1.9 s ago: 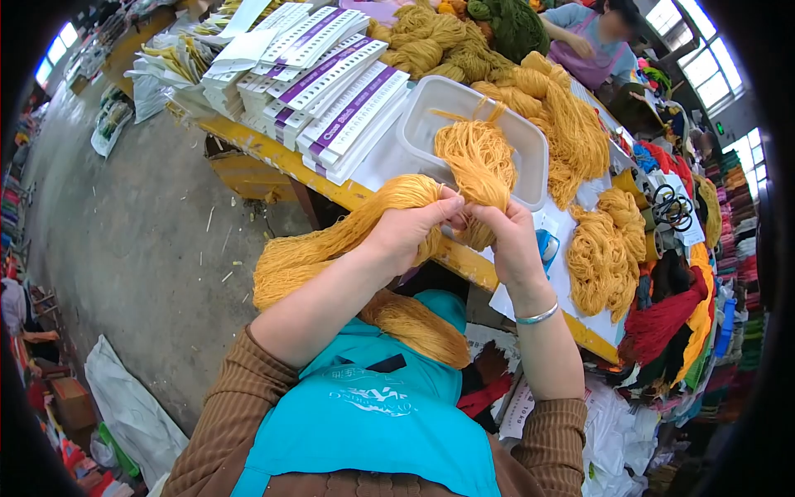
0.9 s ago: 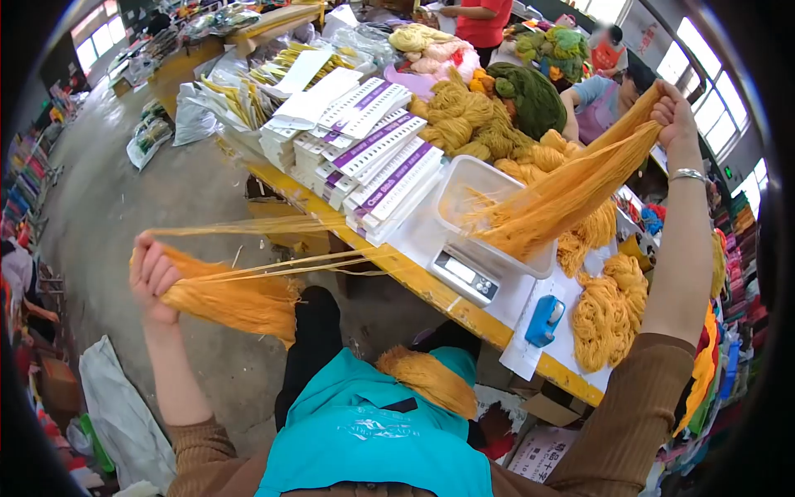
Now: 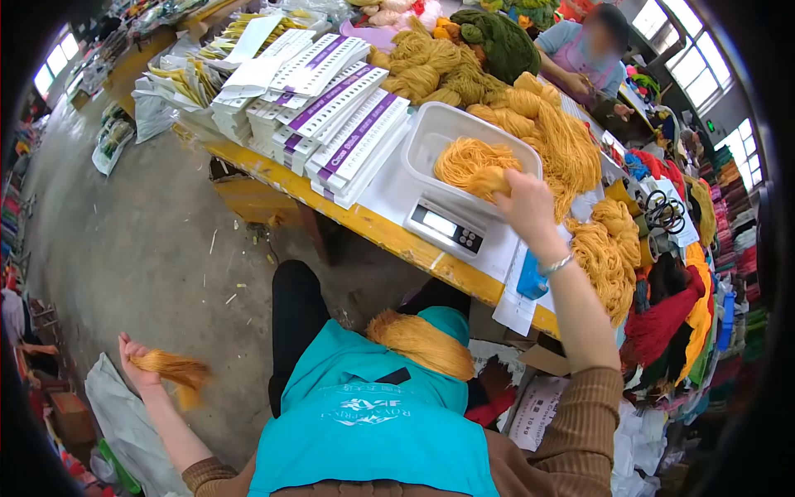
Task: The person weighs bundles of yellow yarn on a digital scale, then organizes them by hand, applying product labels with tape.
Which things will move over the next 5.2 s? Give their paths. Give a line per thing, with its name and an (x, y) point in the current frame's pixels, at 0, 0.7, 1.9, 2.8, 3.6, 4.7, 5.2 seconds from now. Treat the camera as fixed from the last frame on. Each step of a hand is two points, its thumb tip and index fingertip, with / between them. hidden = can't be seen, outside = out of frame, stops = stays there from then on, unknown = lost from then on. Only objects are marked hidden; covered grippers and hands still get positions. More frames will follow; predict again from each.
yellow yarn bundle: (477, 166) (481, 176) (544, 113) (387, 353) (396, 338) stops
thick yellow yarn bundle: (174, 370) (210, 309) (192, 344) (343, 321) (358, 311) stops
left hand: (119, 341)/(122, 330) (132, 296)/(138, 277) (101, 344)/(84, 293) (379, 346)/(370, 369) (386, 327)/(377, 352) stops
right hand: (502, 194)/(508, 187) (508, 251)/(518, 207) unknown

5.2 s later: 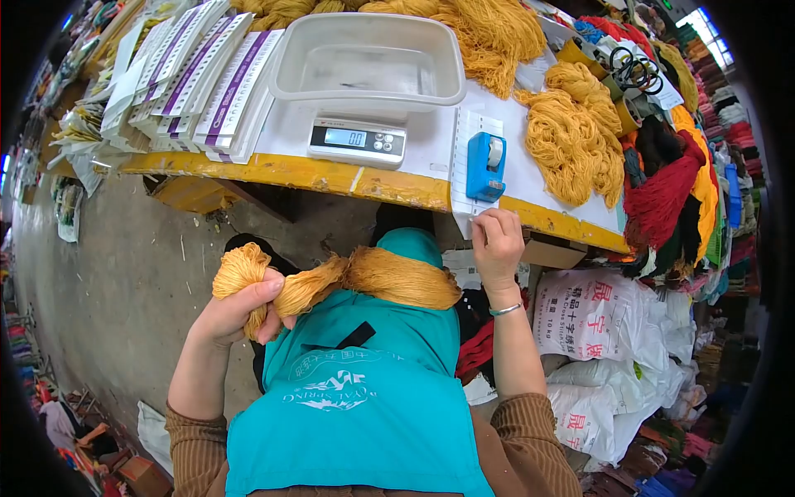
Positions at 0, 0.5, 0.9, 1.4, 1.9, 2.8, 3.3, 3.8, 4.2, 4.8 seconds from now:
yellow yarn bundle: (308, 288) (294, 268) (298, 270) (293, 286) (290, 303) (279, 267) (282, 253) stops
thick yellow yarn bundle: (242, 273) (233, 264) (227, 269) (221, 285) (221, 269) (207, 292) (216, 283) (218, 285) (217, 286) (217, 276)
small white label: (478, 217) (467, 238) (284, 268) (288, 237) (281, 293) (273, 264) (273, 256) (272, 258) (273, 261) (272, 251)
left hand: (275, 279)/(283, 309) (274, 260)/(293, 280) (278, 255)/(293, 283) (290, 266)/(277, 254) (276, 276)/(286, 284) (263, 263)/(269, 263) (267, 251)/(265, 255) (266, 256)/(266, 259) (266, 256)/(267, 260) (263, 240)/(270, 249)
right hand: (479, 222)/(483, 221) (469, 238)/(486, 225) (288, 272)/(276, 238) (292, 244)/(289, 218) (309, 298)/(283, 280) (295, 263)/(292, 213) (502, 178)/(501, 180) (499, 171)/(502, 174) (497, 175)/(500, 180) (306, 261)/(300, 258)

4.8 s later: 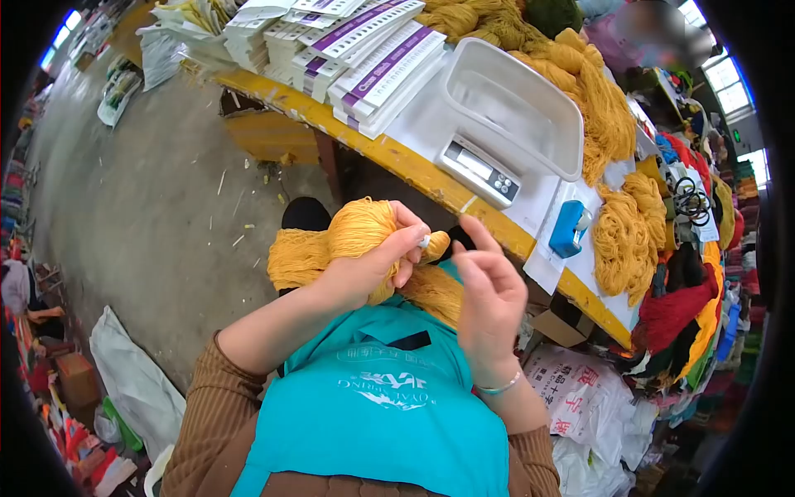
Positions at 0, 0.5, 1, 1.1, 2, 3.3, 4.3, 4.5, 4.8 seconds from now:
yellow yarn bundle: (436, 247) (424, 269) (421, 254) (420, 254) (417, 277) (430, 290) stops
thick yellow yarn bundle: (348, 239) (335, 237) (334, 238) (334, 238) (336, 238) (336, 232) (121, 167) (82, 151) (77, 166)
left hand: (424, 228)/(419, 237) (411, 216)/(414, 227) (420, 248)/(417, 236) (420, 245)/(417, 239) (418, 249)/(413, 241) (360, 251)/(399, 208) (125, 224)/(149, 64) (126, 217)/(86, 73) (116, 238)/(95, 101)
right hand: (464, 265)/(459, 260) (428, 229)/(423, 224) (433, 229)/(429, 223) (432, 231)/(429, 223) (413, 276)/(418, 261) (547, 352)/(556, 340) (187, 187)/(183, 155) (158, 105)/(153, 99) (125, 194)/(124, 151)

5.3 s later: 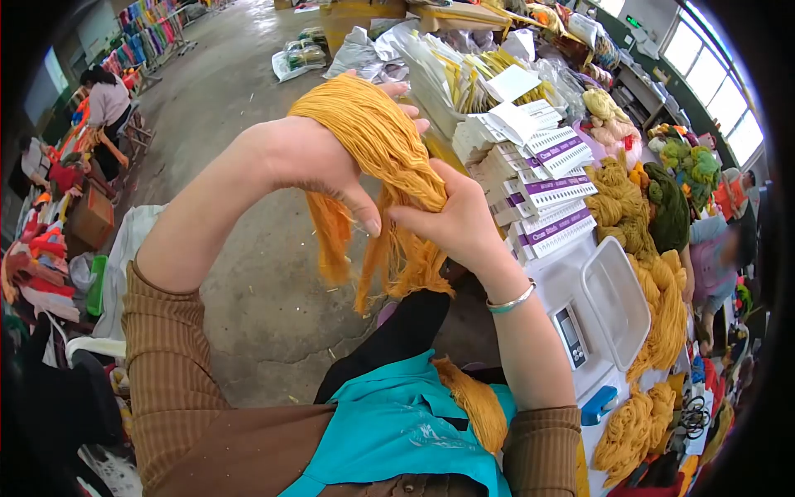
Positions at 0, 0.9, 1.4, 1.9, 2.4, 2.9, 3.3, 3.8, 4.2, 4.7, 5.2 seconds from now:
thick yellow yarn bundle: (370, 143) (404, 151) (410, 197) (480, 202) (551, 180) (713, 216) (683, 273) (622, 300) stops
thin yellow yarn bundle: hidden hidden hidden (278, 238) (254, 297) (212, 307) (249, 295) (312, 278) (340, 269) (372, 268) (476, 288)
left hand: (367, 226)/(422, 126) (398, 173)/(419, 156) (402, 220)/(411, 209) (221, 217)/(225, 232) (196, 292)/(197, 296) (180, 269)/(186, 273) (187, 257)/(194, 262) (258, 229)/(263, 239) (293, 218)/(315, 219) (347, 216)/(355, 203) (445, 249)/(488, 257)
right hand: (401, 203)/(406, 177) (458, 159)/(444, 157) (420, 221)/(420, 222) (617, 133)/(609, 141) unknown

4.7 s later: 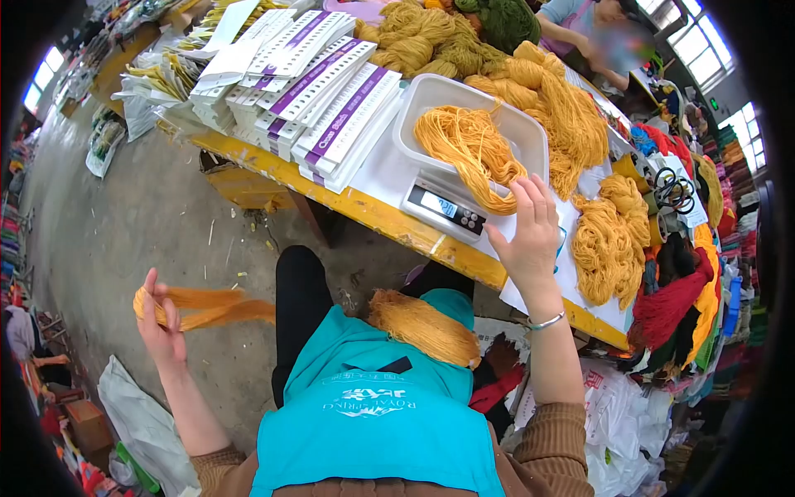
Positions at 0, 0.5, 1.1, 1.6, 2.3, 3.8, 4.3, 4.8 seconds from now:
thin yellow yarn bundle: (199, 307) (223, 289) (342, 233) (337, 234) (338, 249) (179, 356) (199, 307) (195, 319)
left hand: (142, 293)/(148, 272) (167, 284)/(202, 255) (456, 183)/(470, 188) (451, 182)/(462, 179) (410, 199)/(418, 195) (123, 329)/(128, 309) (127, 317)/(140, 275) (127, 304)/(137, 254)
right hand: (498, 226)/(515, 186) (499, 199)/(504, 188) (483, 183)/(473, 186) (479, 185)/(469, 181) (511, 128)/(516, 133) (504, 192)/(508, 183) (498, 225)/(523, 185) (482, 209)/(497, 186)

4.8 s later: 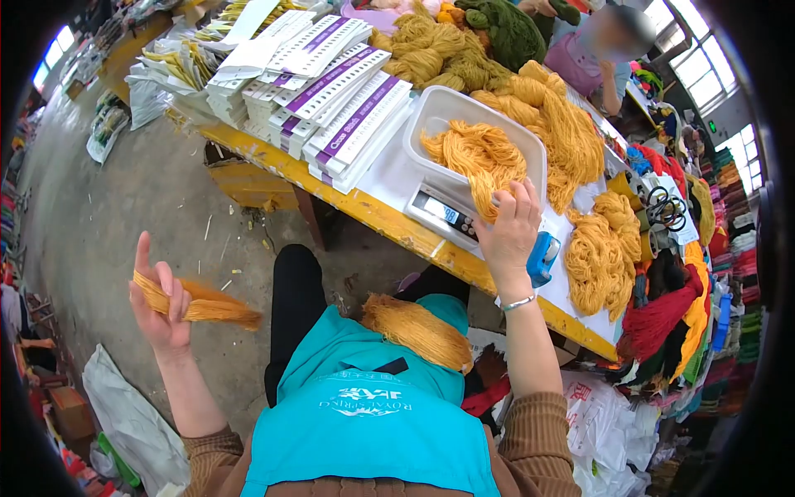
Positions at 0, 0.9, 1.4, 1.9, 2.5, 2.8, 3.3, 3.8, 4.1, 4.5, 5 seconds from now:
thick yellow yarn bundle: (478, 159) (534, 107) (396, 318) (418, 354) (413, 340) (413, 336) (406, 334) (408, 310) (410, 313) (395, 326) (408, 313)
thin yellow yarn bundle: (199, 304) (160, 330) (317, 280) (369, 316) (362, 309) (364, 306) (359, 304) (355, 288) (358, 287) (338, 294) (337, 302)
blue tape dispenser: (543, 258) (543, 258) (543, 258) (543, 258) (537, 274) stops
small white label: hidden hidden hidden hidden hidden hidden (503, 294) (490, 314) (411, 319) (405, 298) (396, 301)
left hand: (130, 283)/(145, 234) (75, 284)/(105, 226) (371, 284)/(380, 328) (405, 338)/(385, 362) (394, 328)/(379, 353) (396, 324)/(381, 347) (391, 321)/(377, 345) (394, 302)/(393, 324) (396, 304)/(394, 321) (404, 297)/(393, 291) (394, 311)/(390, 299)

